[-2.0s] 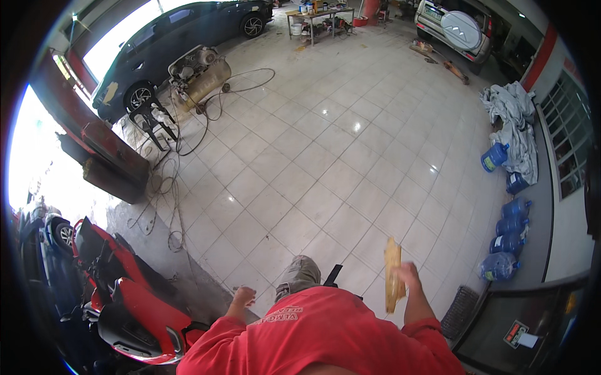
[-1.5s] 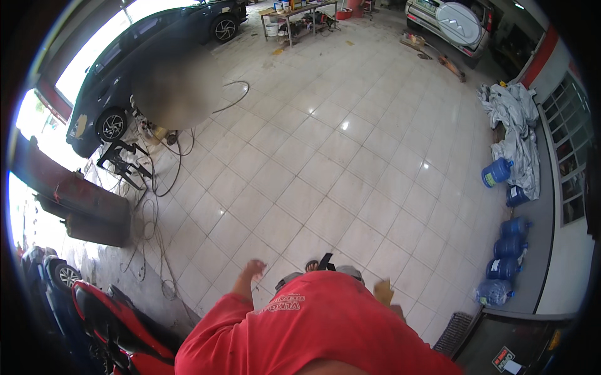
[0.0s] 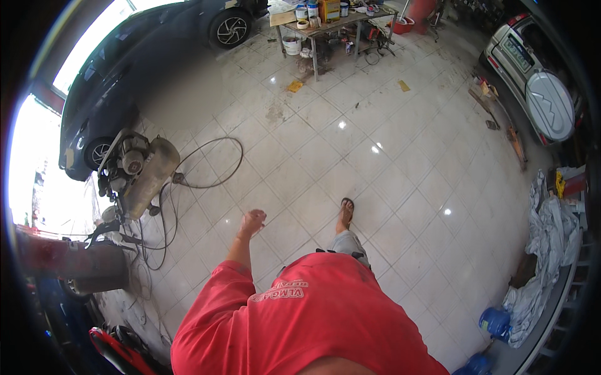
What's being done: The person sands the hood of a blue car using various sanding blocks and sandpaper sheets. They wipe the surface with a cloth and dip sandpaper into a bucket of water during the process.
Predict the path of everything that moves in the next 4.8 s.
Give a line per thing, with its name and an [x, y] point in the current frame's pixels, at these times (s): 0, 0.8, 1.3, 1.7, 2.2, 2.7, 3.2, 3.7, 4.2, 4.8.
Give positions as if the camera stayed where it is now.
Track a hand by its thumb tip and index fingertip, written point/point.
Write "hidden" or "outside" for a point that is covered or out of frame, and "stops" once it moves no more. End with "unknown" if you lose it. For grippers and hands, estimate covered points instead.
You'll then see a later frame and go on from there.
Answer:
worn yellow sandpaper pieces: [400, 228] [403, 115] [403, 96] [385, 9] outside outside outside hidden hidden hidden
black sandpaper sheet with yellow backing: [283, 18] [283, 18] [283, 18] [283, 18] [283, 18] [281, 17] outside [294, 2] [299, 22] [227, 112]
left hand: [264, 217]/[264, 217] [299, 134]/[298, 139] [302, 72]/[300, 77] [284, 57]/[282, 62] [269, 35]/[268, 38] [275, 34]/[275, 36] [261, 6]/[259, 7] [308, 3]/[305, 3] [323, 37]/[313, 34] [251, 144]/[253, 149]
right hand: [373, 315]/[374, 320] [405, 110]/[408, 113] [398, 99]/[403, 104] [384, 6]/[388, 8] outside [379, 23]/[385, 21] [357, 22]/[358, 27] [288, 14]/[284, 17] [269, 53]/[270, 54] [235, 134]/[225, 157]

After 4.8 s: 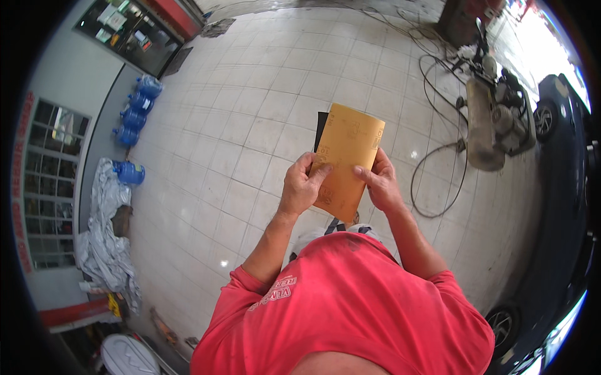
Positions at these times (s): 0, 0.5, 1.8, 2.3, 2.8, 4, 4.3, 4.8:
black sandpaper sheet with yellow backing: [346, 161] [282, 42] outside outside outside outside outside outside
left hand: [330, 166]/[327, 164] [279, 61]/[281, 65] outside outside outside outside outside outside
right hand: [356, 167]/[358, 146] [305, 54]/[311, 48] outside outside outside outside outside outside

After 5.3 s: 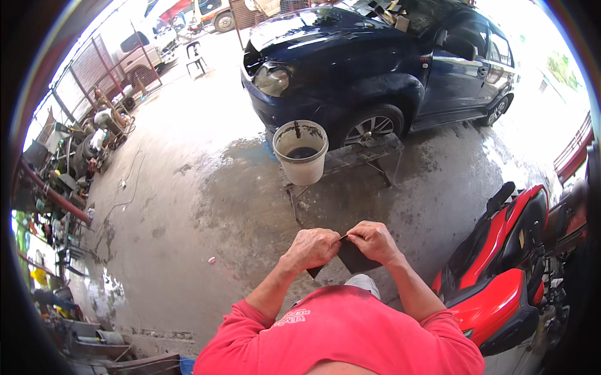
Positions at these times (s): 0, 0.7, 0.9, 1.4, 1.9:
black sandpaper sheet with yellow backing: [346, 255] [419, 185] [429, 158] [407, 114] [452, 101]
left hand: [340, 245]/[335, 242] [414, 171]/[415, 172] [415, 147]/[414, 143] [386, 98]/[384, 106] [320, 82]/[320, 87]
right hand: [349, 238]/[348, 232] [420, 169]/[419, 171] [429, 141]/[428, 144] [429, 111]/[426, 117] [466, 88]/[464, 94]

